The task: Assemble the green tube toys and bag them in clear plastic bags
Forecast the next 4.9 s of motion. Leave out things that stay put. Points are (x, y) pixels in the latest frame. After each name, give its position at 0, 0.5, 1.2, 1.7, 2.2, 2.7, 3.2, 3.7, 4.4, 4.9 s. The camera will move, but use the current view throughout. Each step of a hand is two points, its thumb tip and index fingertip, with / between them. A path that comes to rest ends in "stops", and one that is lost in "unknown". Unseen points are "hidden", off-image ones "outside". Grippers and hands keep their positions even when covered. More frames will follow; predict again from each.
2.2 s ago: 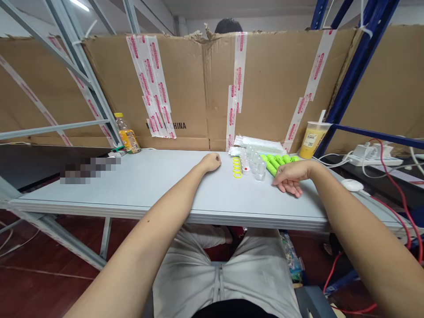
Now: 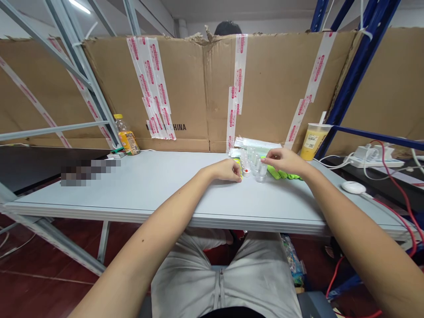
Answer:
green tube toy handle: (273, 171) (271, 169) (286, 145) (262, 173) (259, 172) (259, 173) (258, 171) (258, 165) (260, 165) (259, 172)
yellow plastic ring: (240, 178) (241, 176) (237, 150) (243, 153) (244, 158) (243, 158) (242, 159) (245, 153) (245, 151) (245, 160)
left hand: (240, 182)/(238, 179) (239, 180)/(236, 180) (239, 152)/(235, 154) (243, 149)/(241, 151) (244, 154)/(245, 159) (244, 155)/(244, 159) (245, 156)/(240, 155) (247, 154)/(237, 149) (246, 153)/(240, 147) (242, 153)/(242, 142)
right hand: (262, 160)/(271, 164) (265, 170)/(273, 172) (274, 155)/(280, 150) (249, 165)/(249, 171) (248, 173)/(242, 152) (248, 172)/(241, 156) (246, 171)/(240, 158) (245, 162)/(242, 154) (243, 154)/(249, 152) (243, 171)/(245, 163)

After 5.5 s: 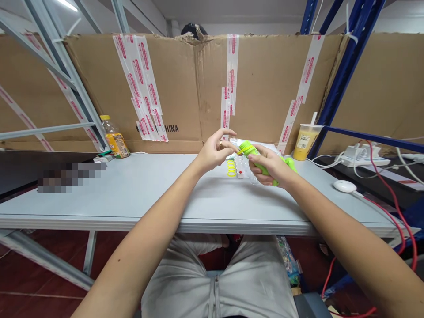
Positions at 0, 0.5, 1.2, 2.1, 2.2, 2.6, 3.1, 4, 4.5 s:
green tube toy handle: (260, 163) (260, 161) (259, 164) (257, 171) (257, 174) (258, 174) (260, 177) (258, 175) (260, 179)
yellow plastic ring: (241, 151) (247, 146) (248, 148) (248, 155) (248, 156) (250, 157) (250, 160) stops
left hand: (236, 151)/(237, 137) (247, 149)/(243, 144) (247, 150)/(243, 151) (248, 153)/(248, 150) (250, 156)/(249, 152) (252, 160)/(250, 156) (249, 163)/(250, 162) (248, 165)/(247, 163) (251, 165)/(245, 163)
right hand: (247, 156)/(243, 151) (250, 150)/(251, 152) (250, 150)/(249, 155) (250, 157)/(245, 160) (249, 155)/(247, 163) (252, 159)/(250, 166) (254, 160)/(248, 166) (247, 162)/(249, 167) (250, 162)/(251, 170)

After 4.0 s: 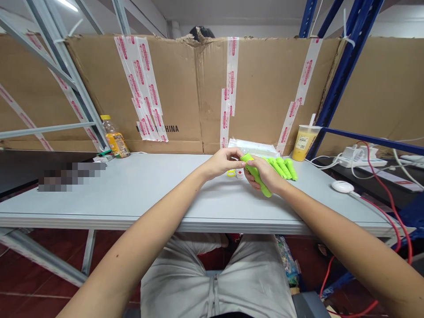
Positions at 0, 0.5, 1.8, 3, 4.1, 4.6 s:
green tube toy handle: (257, 175) (259, 179) (266, 162) (255, 181) (270, 163) (263, 180)
yellow plastic ring: (248, 161) (249, 163) (268, 145) (248, 163) (270, 145) (251, 168)
small translucent insert with red dot: hidden hidden (239, 170) (243, 151) (270, 129) (243, 160)
clear plastic dome cap: hidden hidden (254, 177) hidden (252, 173) (231, 149)
left hand: (248, 165)/(247, 164) (250, 165)/(245, 163) (240, 168)/(238, 162) (244, 146)/(239, 142) (258, 177)/(256, 169) (230, 139)/(219, 138)
right hand: (247, 162)/(248, 167) (249, 162)/(251, 170) (269, 149)/(258, 144) (243, 176)/(242, 169) (263, 157)/(262, 148) (249, 179)/(246, 172)

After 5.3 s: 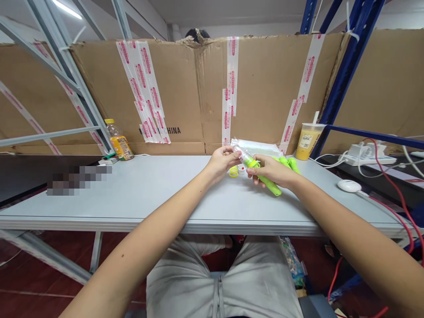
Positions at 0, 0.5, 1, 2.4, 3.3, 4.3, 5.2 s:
green tube toy handle: (264, 178) (258, 175) (259, 175) (257, 168) (261, 176) (263, 177) (242, 179)
yellow plastic ring: (253, 164) (248, 165) (249, 168) (246, 164) (248, 167) (248, 169) (231, 165)
clear plastic dome cap: (242, 155) (237, 159) (237, 163) (235, 160) (238, 159) (238, 161) (224, 151)
left hand: (244, 152)/(238, 150) (245, 148)/(241, 153) (246, 167)/(246, 160) (237, 149)/(226, 162) (244, 156)/(235, 160) (241, 150)/(229, 162) (225, 120)/(221, 142)
right hand: (246, 171)/(249, 166) (241, 172)/(242, 165) (243, 178)/(243, 167) (244, 171)/(247, 162) (250, 165)/(248, 178) (250, 161)/(247, 182) (235, 157)/(232, 181)

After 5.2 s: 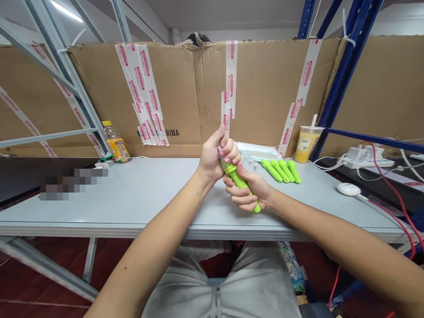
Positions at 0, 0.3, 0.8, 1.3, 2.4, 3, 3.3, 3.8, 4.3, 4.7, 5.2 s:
green tube toy handle: (241, 184) (236, 170) (234, 175) (248, 160) (231, 136) (227, 139) (228, 141) (235, 146) (241, 150) (241, 150) (245, 154)
yellow plastic ring: (230, 169) (227, 160) (228, 165) (238, 153) (215, 139) (215, 138) (215, 138) (221, 141) (227, 145) (228, 145) (231, 147)
clear plastic dome cap: (223, 155) (219, 153) (221, 155) (226, 145) (201, 142) (199, 137) (199, 137) (206, 136) (213, 140) (213, 140) (216, 142)
clear plastic bag: (257, 150) (257, 150) (257, 150) (257, 150) hidden (267, 145) (265, 148) (261, 154) (259, 157) stops
left hand: (224, 123)/(220, 146) (215, 126)/(214, 144) (224, 131)/(220, 146) (235, 142)/(231, 143) (209, 130)/(206, 138) (211, 129)/(200, 136) (210, 130)/(200, 135) (217, 133)/(205, 131) (224, 136)/(212, 136) (223, 138)/(212, 136) (227, 140)/(216, 138)
right hand: (234, 160)/(231, 185) (224, 172)/(232, 171) (222, 176)/(231, 180) (241, 165)/(247, 168) unknown

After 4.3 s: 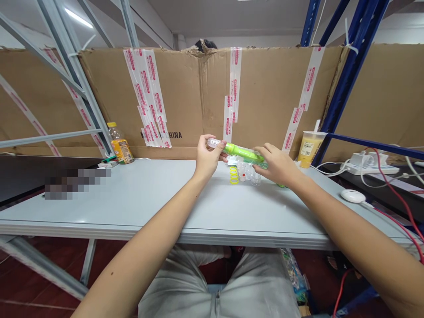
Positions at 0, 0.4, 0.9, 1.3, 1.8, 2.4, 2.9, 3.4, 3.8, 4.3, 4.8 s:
green tube toy handle: (244, 154) (244, 154) (247, 157) (251, 155) (252, 157) (253, 159) (254, 161) (258, 163) (262, 167) (261, 185) (236, 202)
yellow plastic ring: (231, 148) (231, 148) (234, 150) (237, 149) (241, 151) (244, 155) (245, 156) (252, 159) (246, 165) (239, 173) (232, 181)
clear plastic dome cap: (216, 143) (216, 143) (220, 145) (223, 143) (227, 145) (230, 146) (232, 149) (238, 152) (245, 156) (240, 158) (229, 165)
clear plastic bag: (262, 161) (263, 161) (261, 163) (261, 161) (261, 163) (261, 165) (261, 164) (261, 164) (261, 167) (257, 181) (235, 197)
left hand: (227, 140)/(215, 139) (227, 141)/(215, 139) (231, 144)/(219, 141) (228, 140)/(224, 141) (233, 142)/(228, 142) (235, 145)/(232, 141) (236, 148)/(233, 146) (240, 152)/(233, 147) (238, 153)/(244, 153) (232, 150)/(236, 144) (225, 143)/(220, 143)
right hand: (256, 165)/(253, 152) (257, 164)/(255, 155) (254, 166)/(252, 154) (256, 164)/(253, 153) (254, 167)/(250, 155) (252, 169)/(250, 163) (253, 169)/(252, 162) (253, 168)/(253, 159) (252, 168)/(252, 158) (236, 169)/(242, 164) (223, 169)/(226, 172)

